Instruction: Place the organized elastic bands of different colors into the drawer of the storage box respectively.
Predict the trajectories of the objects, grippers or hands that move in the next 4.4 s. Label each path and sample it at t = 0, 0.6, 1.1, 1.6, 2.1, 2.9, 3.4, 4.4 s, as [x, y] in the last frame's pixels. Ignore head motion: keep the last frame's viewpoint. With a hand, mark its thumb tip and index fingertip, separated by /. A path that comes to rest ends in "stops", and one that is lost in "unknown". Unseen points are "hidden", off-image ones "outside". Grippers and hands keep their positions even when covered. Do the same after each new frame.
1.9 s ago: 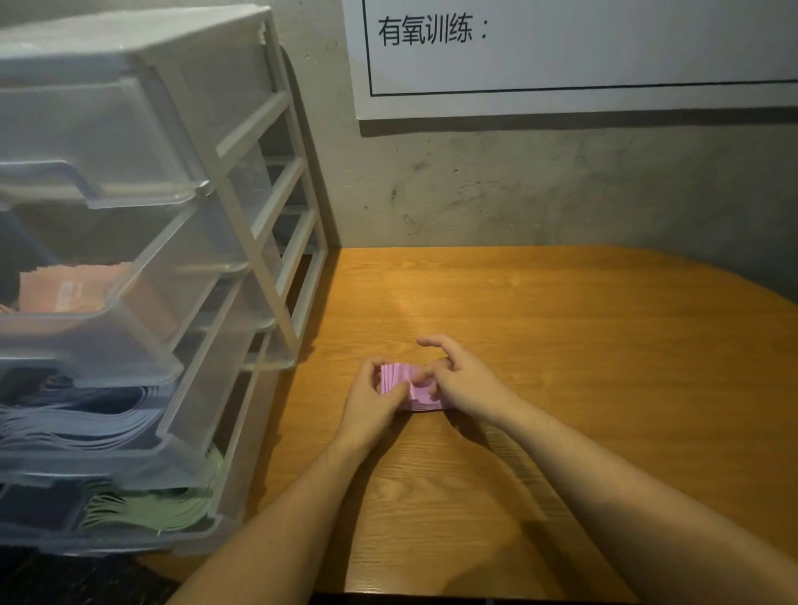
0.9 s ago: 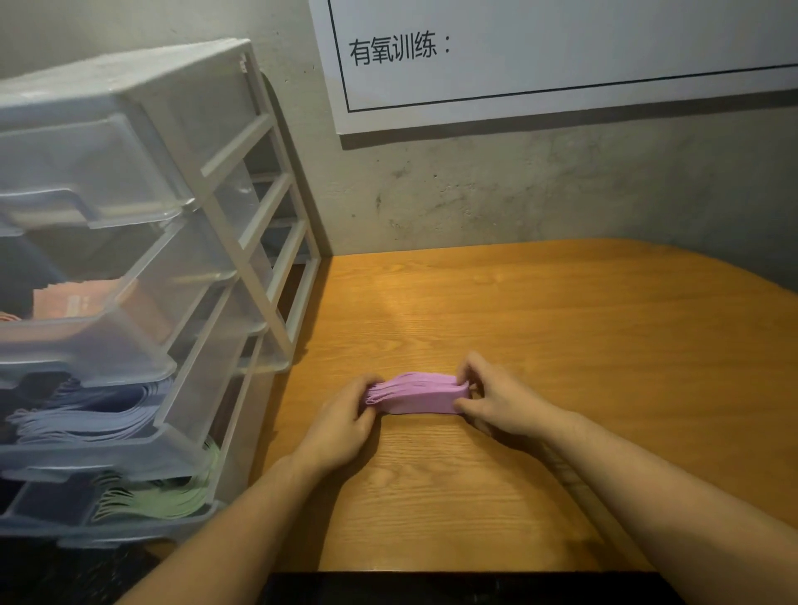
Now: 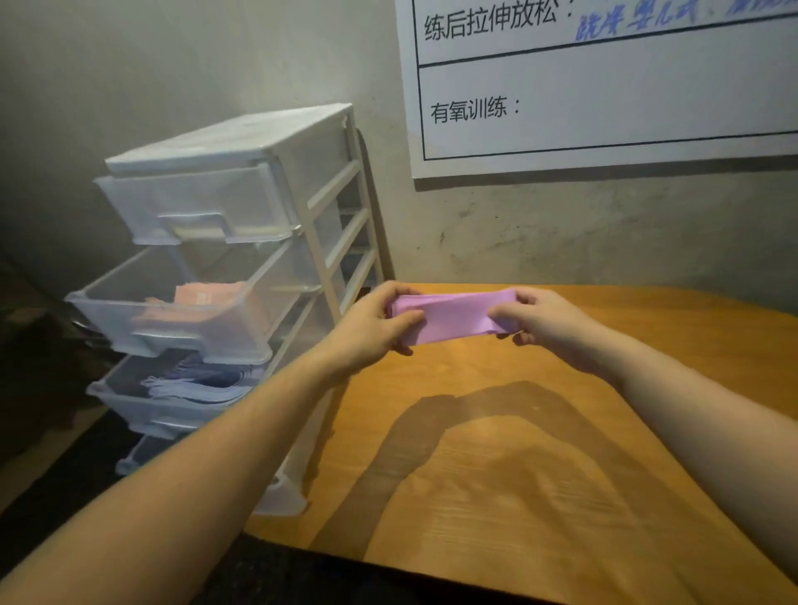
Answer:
stack of purple elastic bands: [454, 316] [198, 129] [122, 112] [60, 121] [42, 126] [112, 199] [120, 205] [120, 205]
left hand: [425, 312]/[421, 292] [209, 151]/[203, 137] [156, 136]/[153, 127] [130, 153]/[127, 144] [107, 148]/[102, 133] [136, 202]/[159, 200] [138, 183]/[152, 218] [139, 207]/[66, 164]
right hand: [491, 316]/[490, 318] [290, 157]/[301, 149] [240, 132]/[250, 131] [197, 134]/[208, 143] [183, 157]/[189, 149] [197, 195]/[186, 205] [131, 162]/[189, 207] [243, 202]/[270, 119]

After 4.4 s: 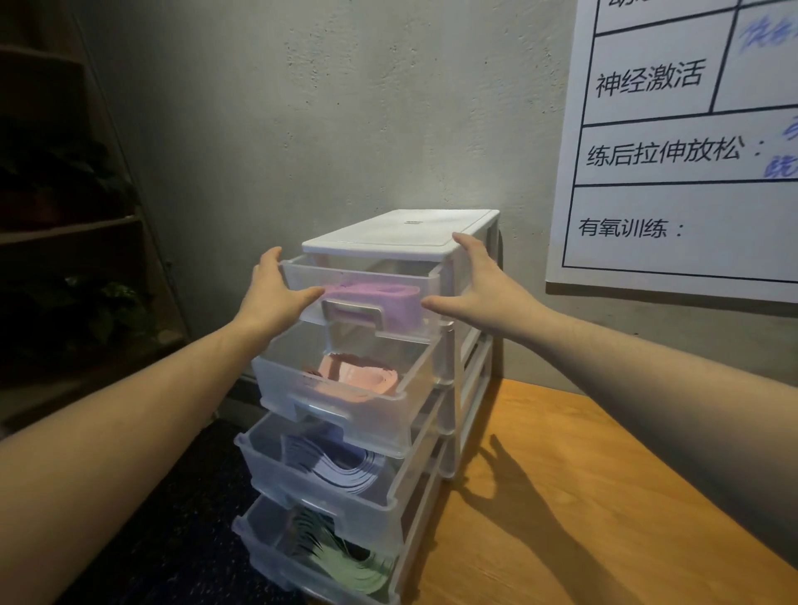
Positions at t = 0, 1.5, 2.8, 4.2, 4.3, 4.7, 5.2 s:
clear plastic drawer for purple bands: [365, 297] [380, 286] stops
clear plastic drawer with pink bands: [347, 387] [348, 386] [385, 346] stops
clear plastic drawer with blue bands: [330, 472] [330, 472] [330, 472] [384, 405] [387, 399] stops
left hand: [323, 288]/[279, 246] [300, 386]/[267, 350] [339, 356]/[337, 341] [349, 369]/[327, 372] [345, 362]/[327, 367] [344, 404]/[339, 388] [282, 544]/[258, 470]
right hand: [420, 301]/[454, 231] [382, 420]/[401, 370] [444, 364]/[465, 334] [429, 406]/[464, 367] [434, 401]/[466, 365] [442, 402]/[465, 368] [360, 577]/[372, 541]

